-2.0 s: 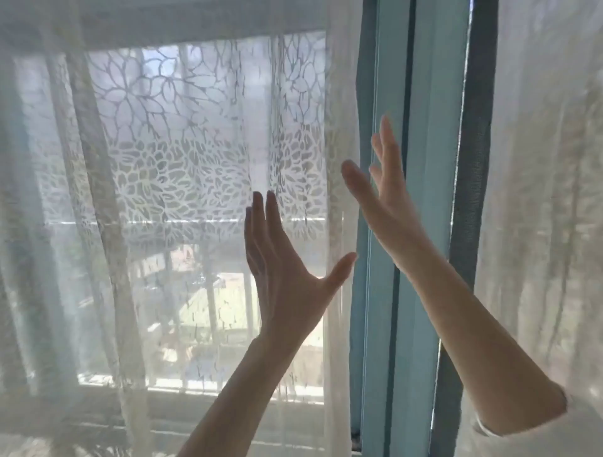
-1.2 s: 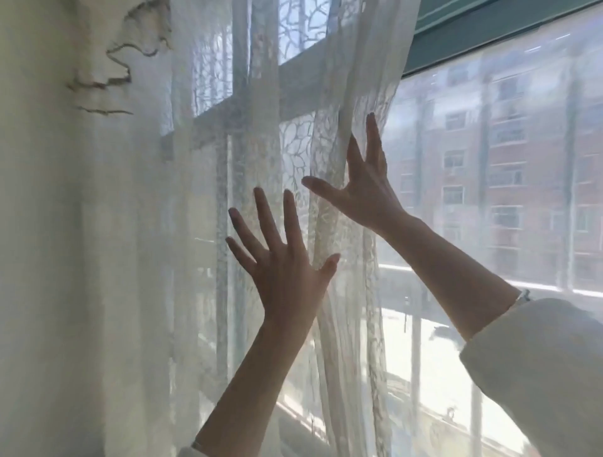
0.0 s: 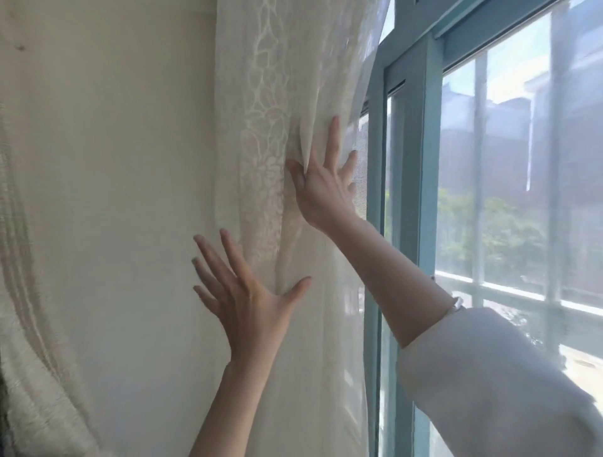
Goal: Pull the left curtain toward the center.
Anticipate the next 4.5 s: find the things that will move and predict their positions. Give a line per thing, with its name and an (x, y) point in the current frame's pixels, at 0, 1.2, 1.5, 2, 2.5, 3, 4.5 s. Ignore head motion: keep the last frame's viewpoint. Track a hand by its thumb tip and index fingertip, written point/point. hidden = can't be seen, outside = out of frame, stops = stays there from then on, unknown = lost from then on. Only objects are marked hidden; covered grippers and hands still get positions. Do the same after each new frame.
sheer white lace curtain: (292, 221) (271, 234) (259, 235) (242, 231) (237, 226) (233, 226) (234, 244)
left hand: (315, 278)/(226, 229) (283, 281)/(252, 254) (275, 269)/(240, 246) (251, 255)/(225, 235) (240, 250)/(222, 232) (233, 249)/(219, 233) (249, 268)/(224, 249)
right hand: (291, 154)/(305, 114) (272, 206)/(288, 184) (255, 210)/(270, 192) (243, 221)/(251, 202) (238, 224)/(242, 209) (232, 223)/(236, 210) (232, 245)/(250, 226)

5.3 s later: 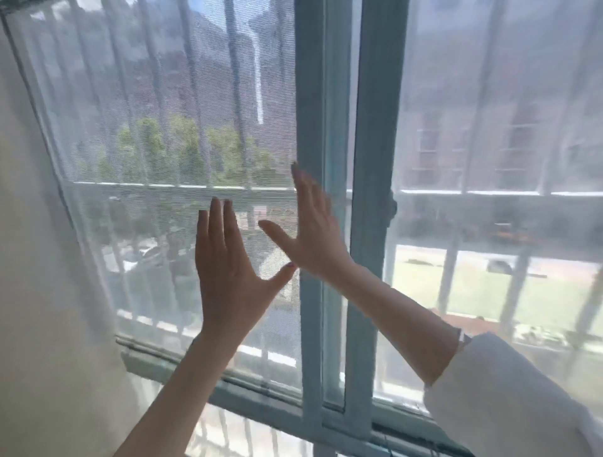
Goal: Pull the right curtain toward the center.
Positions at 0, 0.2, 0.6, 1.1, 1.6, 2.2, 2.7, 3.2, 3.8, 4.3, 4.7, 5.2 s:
left hand: (300, 257)/(229, 201) (418, 274)/(344, 200) outside unknown
right hand: (258, 217)/(295, 159) (373, 220)/(419, 160) outside unknown

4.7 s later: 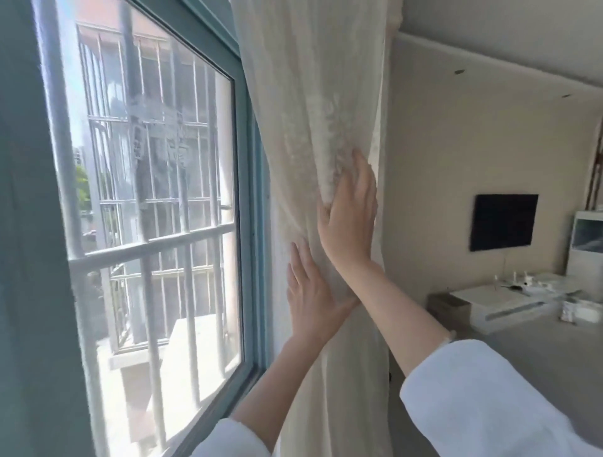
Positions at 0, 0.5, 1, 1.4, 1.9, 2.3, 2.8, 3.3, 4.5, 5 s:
sheer white lace curtain: (325, 221) (340, 208) (340, 203) (344, 206) (347, 208) (349, 207) (359, 202) (363, 200) (358, 235) (358, 235)
left hand: (367, 284)/(303, 236) (370, 244)/(322, 212) (339, 223)/(324, 201) (357, 242)/(344, 222) (352, 242)/(334, 221) (362, 239)/(336, 215) (365, 229)/(347, 209) (365, 231)/(350, 211) (361, 256)/(335, 232) (344, 263)/(307, 233)
right hand: (323, 195)/(335, 168) (314, 181)/(349, 140) (326, 174)/(334, 143) (348, 203)/(354, 178) (348, 200)/(354, 180) (348, 201)/(350, 177) (352, 203)/(353, 185) (362, 209)/(365, 194) (347, 222)/(371, 200) (324, 229)/(346, 196)

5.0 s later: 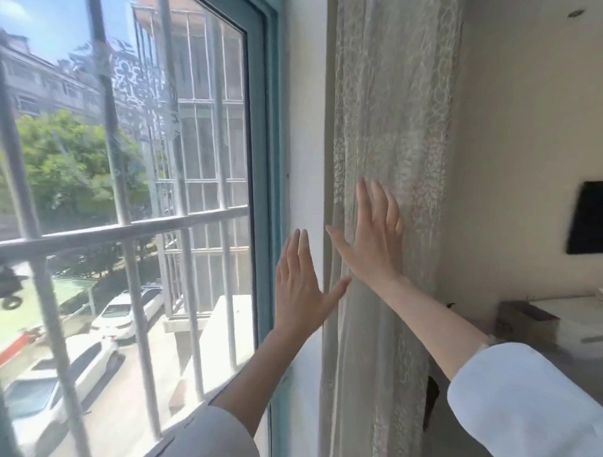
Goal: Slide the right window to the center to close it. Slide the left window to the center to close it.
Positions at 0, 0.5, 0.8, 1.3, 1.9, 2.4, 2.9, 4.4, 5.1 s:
teal-framed sliding window pane: hidden hidden hidden hidden hidden outside (87, 237) (141, 232) hidden
left hand: (351, 272)/(303, 226) (142, 332)/(31, 272) (12, 343)/outside (34, 303)/outside outside (34, 294)/outside (195, 253)/(178, 227) outside unknown
right hand: (328, 222)/(362, 175) (95, 243)/(119, 173) outside outside outside outside (183, 190)/(175, 203) outside unknown

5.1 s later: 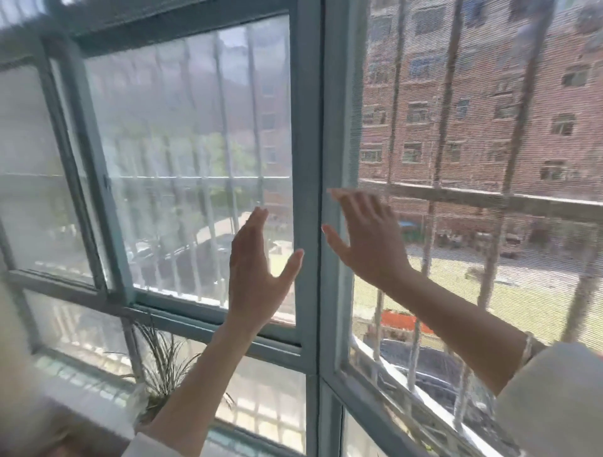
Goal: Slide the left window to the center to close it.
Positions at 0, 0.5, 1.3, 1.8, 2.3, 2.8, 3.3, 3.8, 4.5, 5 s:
teal-framed sliding window pane: (45, 174) (45, 174) (45, 174) (45, 174) (38, 169) (58, 170) (95, 171) (119, 168) (148, 165) (168, 165)
left hand: (301, 246)/(266, 204) (200, 215)/(166, 188) (83, 203)/(61, 190) (103, 202)/(83, 187) (112, 203)/(92, 191) (132, 204)/(112, 191) (168, 206)/(149, 193) (199, 209)/(182, 197) (220, 209)/(200, 197) (239, 211)/(220, 199)
right hand: (324, 225)/(333, 193) (213, 207)/(217, 179) (87, 182)/(87, 165) (90, 173)/(87, 167) (76, 161)/(84, 161) (97, 161)/(103, 159) (133, 160)/(139, 160) (167, 162)/(174, 164) (183, 158)/(185, 159) (205, 158)/(206, 161)

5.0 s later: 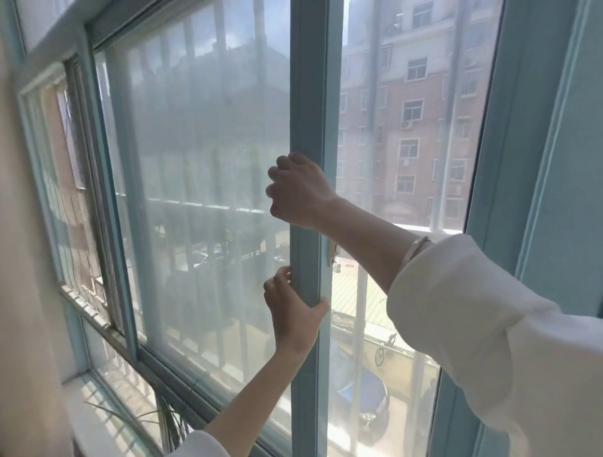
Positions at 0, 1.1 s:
left hand: (327, 295)/(293, 266) (316, 281)/(300, 260)
right hand: (273, 191)/(274, 195) (314, 208)/(311, 189)

